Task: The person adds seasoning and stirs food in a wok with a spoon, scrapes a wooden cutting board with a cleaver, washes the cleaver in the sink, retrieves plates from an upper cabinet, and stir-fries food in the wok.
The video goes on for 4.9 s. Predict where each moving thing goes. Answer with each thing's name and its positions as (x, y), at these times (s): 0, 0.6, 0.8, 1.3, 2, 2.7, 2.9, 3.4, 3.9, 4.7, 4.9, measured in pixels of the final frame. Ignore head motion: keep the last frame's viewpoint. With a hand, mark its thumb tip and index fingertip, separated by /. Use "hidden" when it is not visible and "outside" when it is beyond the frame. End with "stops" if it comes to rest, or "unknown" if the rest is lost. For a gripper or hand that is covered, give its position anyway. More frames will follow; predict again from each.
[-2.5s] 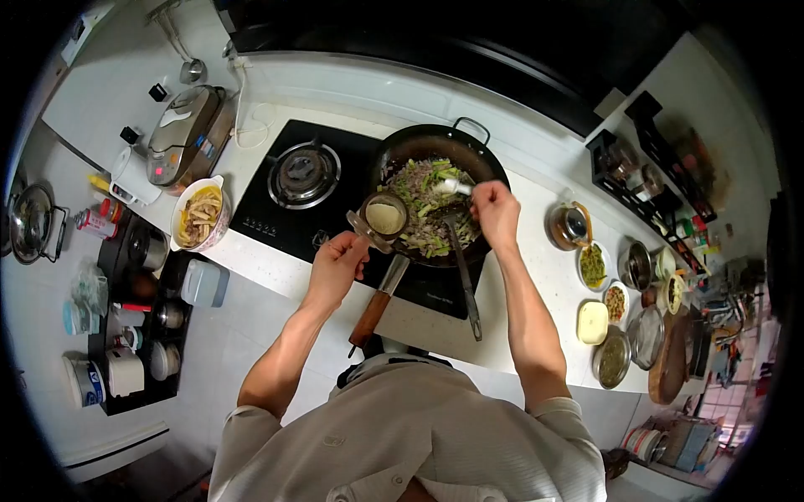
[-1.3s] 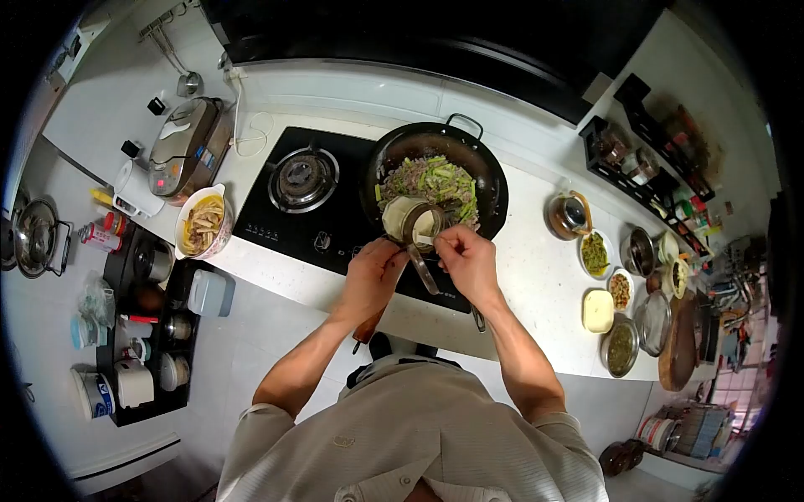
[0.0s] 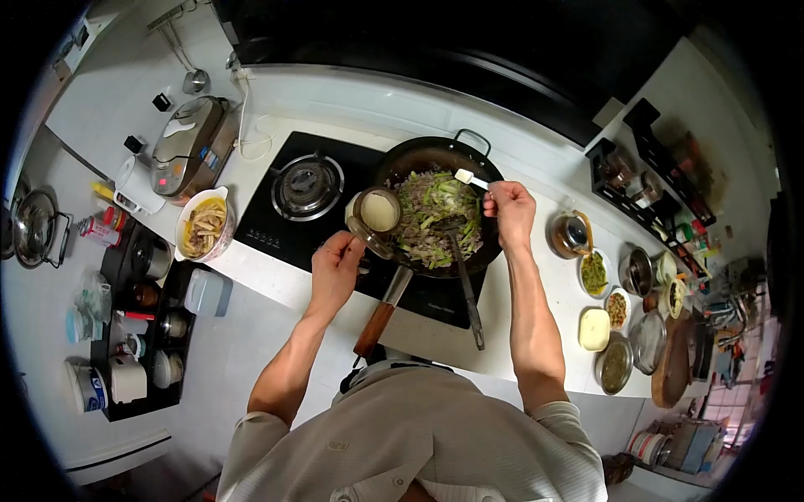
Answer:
glass seasoning jar with flip lid: (377, 211) (368, 213) (391, 219) (508, 263) (665, 221) (652, 200) stops
small white seasoning spoon: (472, 179) (444, 195) (437, 214) hidden hidden hidden hidden hidden hidden hidden hidden
long metal spatula: (465, 279) (465, 279) (465, 279) (465, 279) (465, 279) (465, 279) (465, 279) (465, 279) (466, 262) (514, 209) (485, 198)
left hand: (360, 239)/(362, 251) (349, 241)/(352, 253) (372, 247)/(370, 259) (504, 288)/(486, 295) (686, 222)/(682, 232) (674, 238)/(667, 232) (651, 246)/(644, 236) (383, 226)/(388, 223) (399, 320)/(397, 323) (399, 334)/(392, 324) (399, 332)/(390, 325)
right hand: (494, 184)/(493, 187) (466, 198)/(465, 202) (466, 220)/(466, 218) (585, 297)/(585, 284) (624, 356)/(625, 351) (606, 349)/(607, 344) (615, 321)/(623, 309) (508, 304)/(508, 281) (462, 315)/(464, 298) (529, 203)/(529, 208) (512, 201)/(504, 202)

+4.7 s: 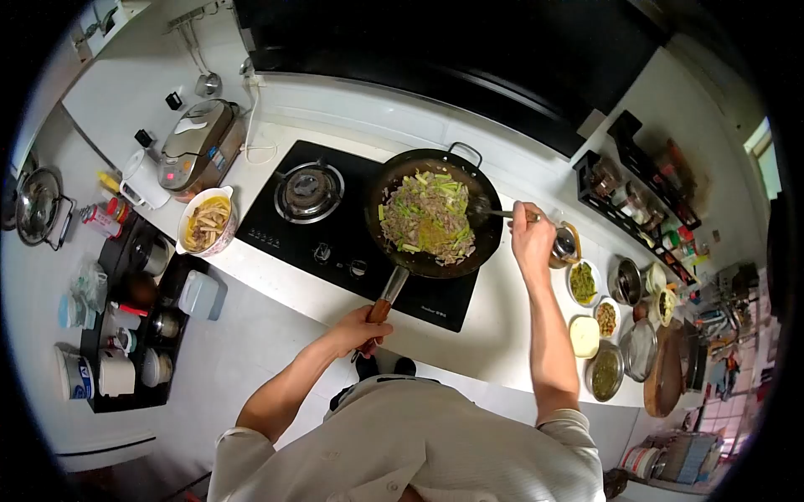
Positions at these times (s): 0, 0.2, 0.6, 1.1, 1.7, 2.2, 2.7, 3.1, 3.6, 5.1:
long metal spatula: (502, 213) (476, 203) (456, 200) (462, 227) (485, 219) (473, 201) (477, 241) (471, 208) (415, 274) (476, 229)
right hand: (516, 205)/(516, 210) (500, 203)/(493, 206) (479, 199)/(472, 196) (464, 236)/(462, 232) (509, 214)/(504, 219) (504, 192)/(498, 195) (510, 230)/(503, 233) (489, 207)/(483, 208) (417, 299)/(419, 291) (485, 234)/(487, 233)

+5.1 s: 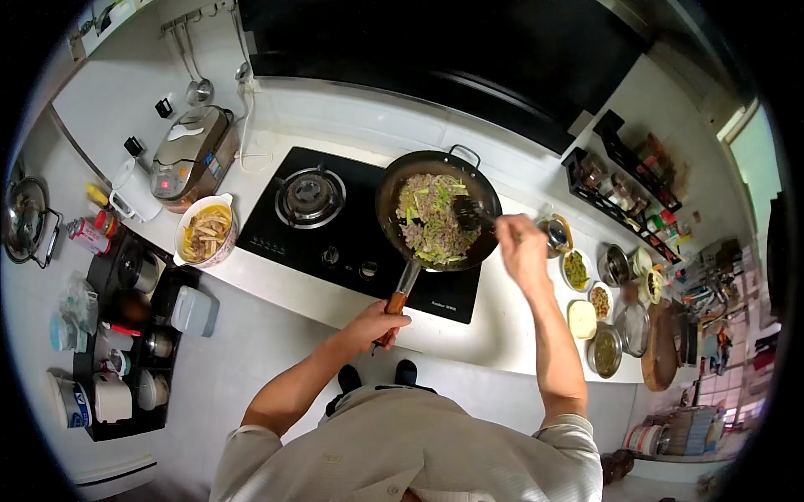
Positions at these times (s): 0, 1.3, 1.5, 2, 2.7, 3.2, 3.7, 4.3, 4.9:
long metal spatula: (490, 221) (484, 201) (481, 200) (466, 212) (507, 213) (490, 184) (515, 189) (477, 202) (437, 257)
right hand: (502, 224)/(503, 224) (514, 198)/(505, 201) (501, 200)/(496, 199) (478, 226)/(475, 217) (527, 201)/(527, 208) (506, 186)/(500, 185) (528, 175)/(526, 180) (496, 200)/(489, 201) (441, 268)/(443, 263)

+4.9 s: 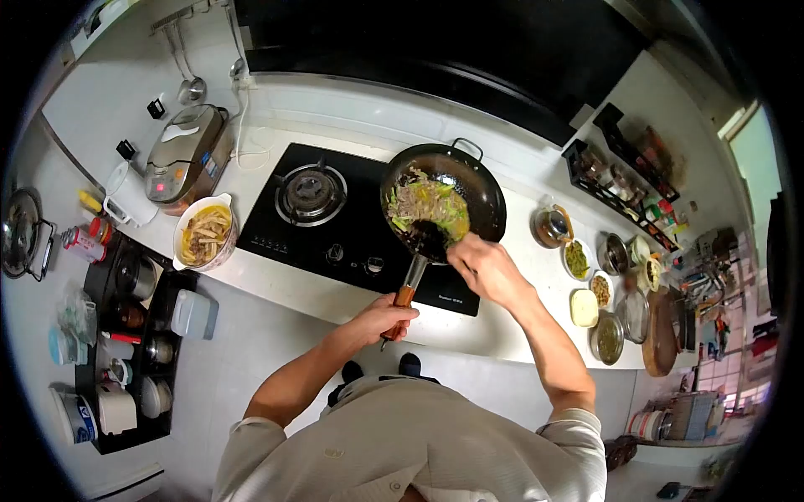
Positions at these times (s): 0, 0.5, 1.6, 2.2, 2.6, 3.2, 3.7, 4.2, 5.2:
long metal spatula: (451, 252) (492, 187) (494, 232) (518, 212) (485, 200) (478, 222) (516, 214) (497, 190) (478, 220)
left hand: (418, 312)/(407, 312) (407, 308)/(397, 299) (406, 308)/(396, 299) (404, 309)/(394, 300) (406, 306)/(396, 301) stops
right hand: (455, 262)/(457, 257) (506, 185)/(500, 186) (509, 261)/(505, 251) (530, 204)/(531, 206) (504, 201)/(500, 199) (493, 247)/(488, 237) (528, 199)/(527, 201) (511, 192)/(507, 191) (503, 214)/(496, 216)

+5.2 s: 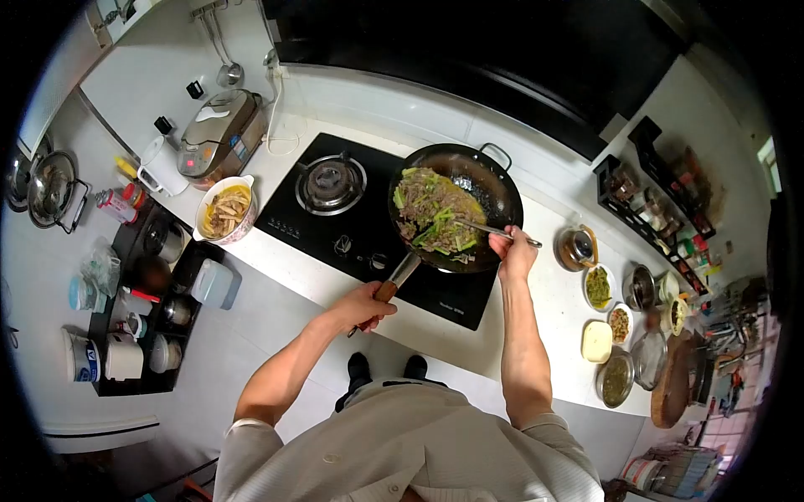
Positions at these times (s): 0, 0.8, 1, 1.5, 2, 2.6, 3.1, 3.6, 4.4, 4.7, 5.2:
long metal spatula: (489, 230) (461, 249) (473, 235) (458, 260) (479, 251) (462, 237) (476, 199) (467, 221) (474, 208) (474, 221) (513, 213)
right hand: (516, 227)/(508, 228) (463, 265)/(464, 260) (476, 247)/(475, 239) (466, 278)/(465, 270) (485, 276)/(483, 266) (477, 241)/(472, 232) (499, 188)/(494, 193) (477, 253)/(469, 242) (472, 249)/(466, 233) (473, 254)/(468, 240) (517, 227)/(517, 222)

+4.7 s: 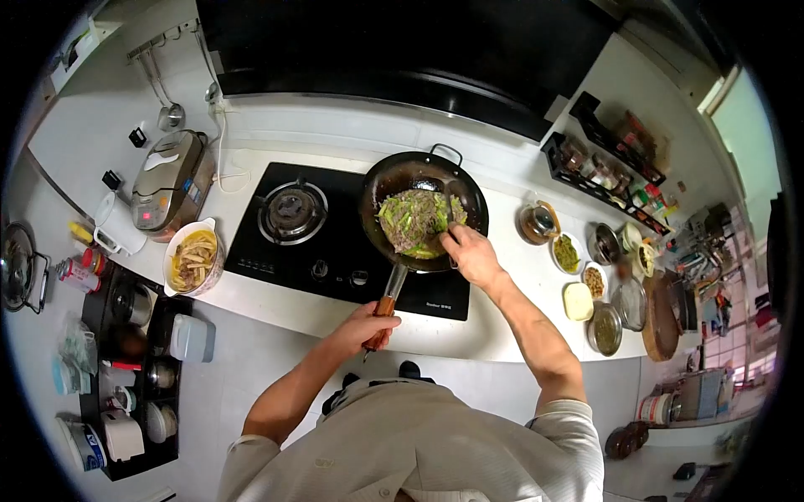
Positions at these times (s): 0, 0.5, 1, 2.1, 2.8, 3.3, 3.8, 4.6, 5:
long metal spatula: (448, 218) (485, 204) (491, 192) (461, 214) (456, 195) (485, 240) (468, 245) (459, 234) (432, 236)
right hand: (454, 249)/(446, 238) (491, 215)/(489, 210) (501, 189)/(504, 192) (472, 183)/(471, 197) (492, 170)/(481, 184) (534, 231)/(525, 236) (512, 235)/(498, 243) (492, 220)/(480, 231) (440, 262)/(441, 255)

